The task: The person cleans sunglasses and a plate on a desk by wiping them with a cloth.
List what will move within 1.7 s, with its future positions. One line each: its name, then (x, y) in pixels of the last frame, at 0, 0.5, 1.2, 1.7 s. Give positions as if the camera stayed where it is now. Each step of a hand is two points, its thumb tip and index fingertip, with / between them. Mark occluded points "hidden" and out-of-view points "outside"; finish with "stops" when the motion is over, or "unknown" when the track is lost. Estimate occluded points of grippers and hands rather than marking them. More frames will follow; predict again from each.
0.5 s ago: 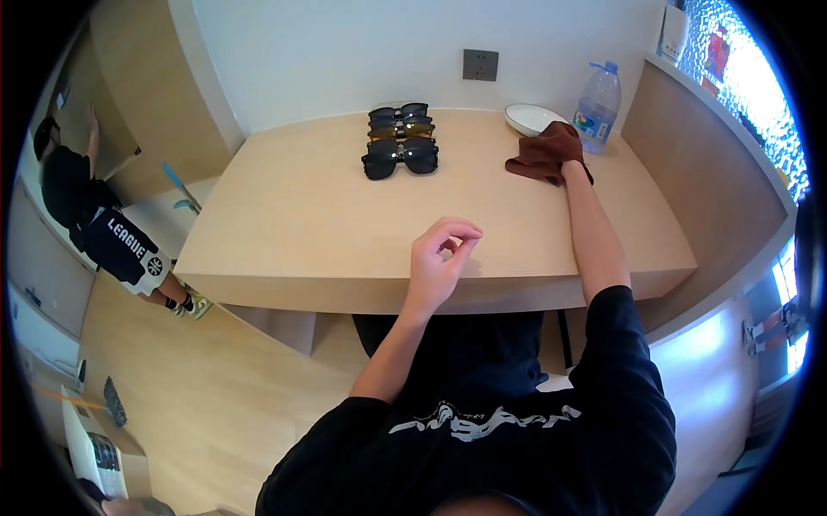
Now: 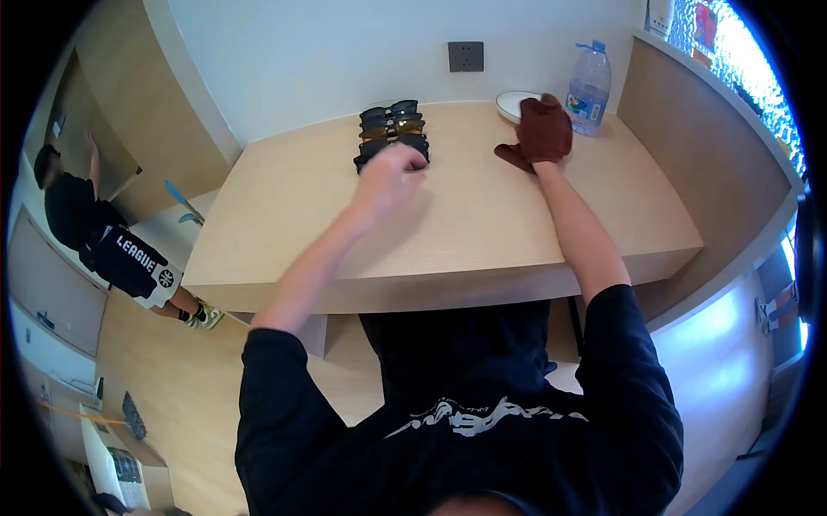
brown cloth: (541, 133) (494, 139) (494, 135) (473, 136)
black sunglasses: (392, 155) (393, 153) (396, 150) (399, 133)
left hand: (417, 173)/(419, 162) (379, 146)/(385, 137) (395, 152)/(396, 139) (395, 144)/(396, 127)
right hand: (531, 106)/(538, 105) (478, 136)/(485, 136) (473, 119)/(487, 123) (447, 132)/(461, 128)

